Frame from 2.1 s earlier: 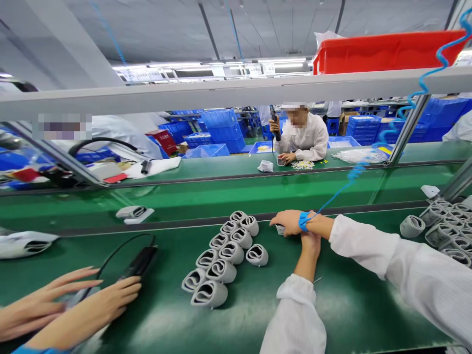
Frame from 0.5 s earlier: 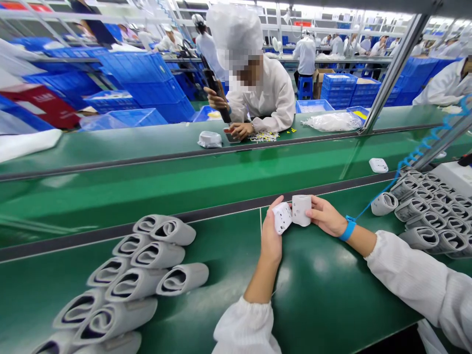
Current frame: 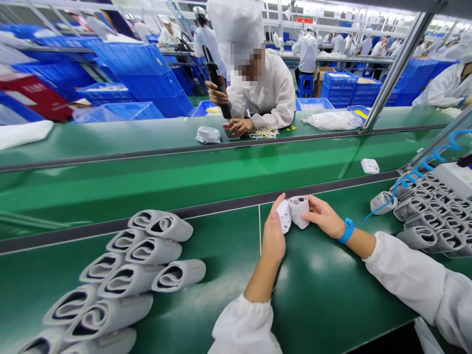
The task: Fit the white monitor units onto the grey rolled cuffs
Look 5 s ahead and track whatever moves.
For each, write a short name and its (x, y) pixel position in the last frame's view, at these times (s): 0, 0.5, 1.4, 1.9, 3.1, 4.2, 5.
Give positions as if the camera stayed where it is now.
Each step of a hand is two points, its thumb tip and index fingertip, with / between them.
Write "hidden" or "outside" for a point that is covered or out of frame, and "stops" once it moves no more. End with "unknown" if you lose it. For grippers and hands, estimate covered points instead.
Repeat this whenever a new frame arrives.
white monitor unit: (284, 215) (288, 215) (293, 209) (303, 206) (317, 204) (281, 137) (292, 131)
grey rolled cuff: (299, 211) (301, 212) (303, 219) (314, 217) (320, 218) (288, 150) (296, 140)
white monitor unit: (370, 166) (370, 166) (370, 166) (370, 166) (370, 166) (370, 166) (279, 181)
left hand: (272, 207)/(284, 196) (281, 212)/(281, 197) (294, 210)/(292, 204) (291, 213)/(289, 205) (299, 220)/(297, 209) (255, 203)/(257, 196) (257, 203)/(261, 197)
right hand: (300, 217)/(295, 202) (297, 218)/(297, 205) (300, 223)/(292, 204) (309, 199)/(296, 194) (301, 220)/(293, 207) (279, 155)/(279, 155) (276, 188)/(272, 173)

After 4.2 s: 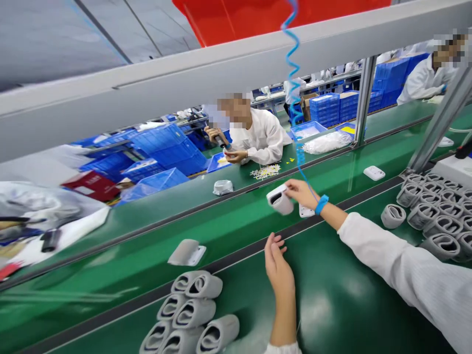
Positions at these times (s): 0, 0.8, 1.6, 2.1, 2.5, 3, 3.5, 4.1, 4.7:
white monitor unit: (277, 195) (284, 187) (284, 187) (284, 187) (284, 187) (284, 187) (284, 187) hidden hidden
grey rolled cuff: (284, 205) (289, 194) (289, 194) (289, 194) (289, 194) (289, 194) (289, 194) hidden hidden
white monitor unit: (306, 210) (292, 216) (267, 227) (266, 218) (278, 245) (288, 243) (299, 246) (304, 247) (306, 251)
grey rolled cuff: (393, 216) (393, 216) (393, 216) (393, 216) (393, 216) (392, 218) (347, 237) (327, 242) (327, 244)
left hand: (272, 243)/(273, 234) (273, 243)/(276, 234) (271, 241)/(271, 237) (260, 246)/(261, 240) (262, 240)/(277, 229) (274, 238)/(287, 228) (283, 240)/(297, 230) (287, 246)/(302, 232) (289, 249)/(305, 231)
right hand: (283, 192)/(283, 191) (289, 220)/(283, 206) (275, 232)/(271, 216) (269, 226)/(266, 209) (291, 250)/(279, 236) (392, 227)/(382, 206) (351, 242)/(336, 218) (330, 242)/(318, 222) (332, 246)/(319, 235)

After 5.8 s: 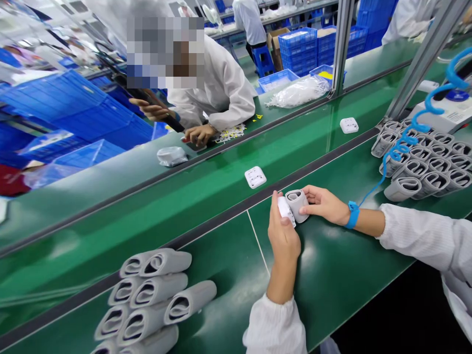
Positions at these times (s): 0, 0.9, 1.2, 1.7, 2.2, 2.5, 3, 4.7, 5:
white monitor unit: (286, 210) (290, 197) (290, 197) (289, 197) (297, 199) (297, 199) (288, 200) (260, 132) (260, 132)
grey rolled cuff: (297, 206) (301, 205) (300, 206) (296, 209) (303, 211) (301, 211) (293, 211) (266, 141) (266, 141)
white monitor unit: (349, 125) (349, 125) (349, 125) (349, 125) (349, 125) (349, 125) (349, 125) (270, 170) (258, 180)
left hand: (282, 218)/(275, 192) (293, 206)/(293, 202) (293, 209)/(292, 201) (293, 212)/(291, 201) (298, 214)/(297, 204) (298, 216)/(297, 204) (291, 216)/(290, 204) (264, 203)/(261, 197) (239, 210)/(236, 203)
right hand: (297, 215)/(296, 199) (304, 215)/(290, 202) (305, 218)/(289, 202) (304, 199)/(293, 192) (304, 209)/(294, 197) (304, 213)/(298, 204) (298, 207)/(291, 202) (271, 182)/(268, 163) (256, 194)/(252, 176)

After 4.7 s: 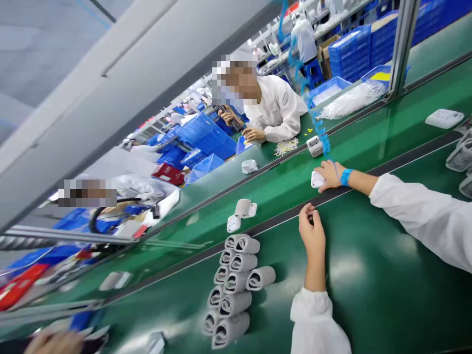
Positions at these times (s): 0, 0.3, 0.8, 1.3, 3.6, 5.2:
white monitor unit: (318, 180) (307, 191) (291, 226) (294, 221) hidden (335, 208)
grey rolled cuff: (261, 278) (261, 278) (260, 282) (261, 282) (316, 212) (330, 222)
left hand: (313, 211)/(310, 205) (293, 215)/(290, 208) (285, 221)/(285, 205) (292, 215)/(288, 204) unknown
right hand: (318, 191)/(315, 173) (305, 202)/(302, 185) (272, 294)/(238, 289) (264, 297)/(242, 293) (315, 218)/(305, 203) (326, 218)/(310, 210)

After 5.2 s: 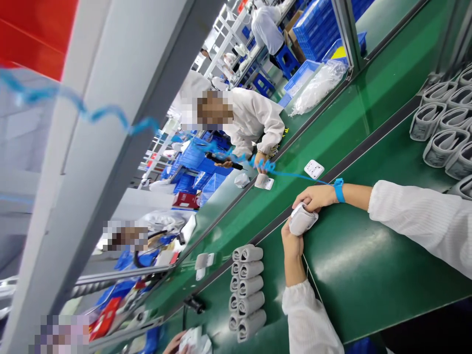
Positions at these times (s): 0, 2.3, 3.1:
white monitor unit: (296, 212) (265, 159) (265, 159)
grey rolled cuff: (304, 221) (271, 163) (271, 163)
white monitor unit: (314, 169) (314, 169) (332, 252)
right hand: (306, 216)/(293, 211) (281, 160)/(280, 177) (314, 240)/(303, 220)

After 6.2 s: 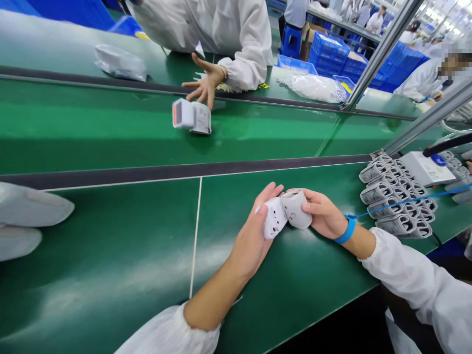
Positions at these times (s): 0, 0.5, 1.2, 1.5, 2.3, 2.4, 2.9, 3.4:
white monitor unit: (274, 217) (275, 219) (276, 221) (275, 215) (283, 204) (282, 204) (282, 207) (285, 208)
grey rolled cuff: (296, 208) (293, 211) (292, 214) (290, 210) (289, 211) (288, 211) (288, 215) (287, 217)
left hand: (264, 200)/(274, 184) (271, 212)/(276, 188) (291, 232)/(283, 196) (290, 220)/(272, 186) (280, 211)/(276, 191) (281, 211)/(278, 191) (291, 218)/(289, 202) (294, 223)/(290, 209)
right hand: (300, 206)/(286, 194) (291, 215)/(289, 194) (290, 221)/(291, 199) (289, 221)/(292, 197) (296, 226)/(285, 209) (296, 226)/(285, 210) (294, 235)/(279, 221) (299, 206)/(285, 202)

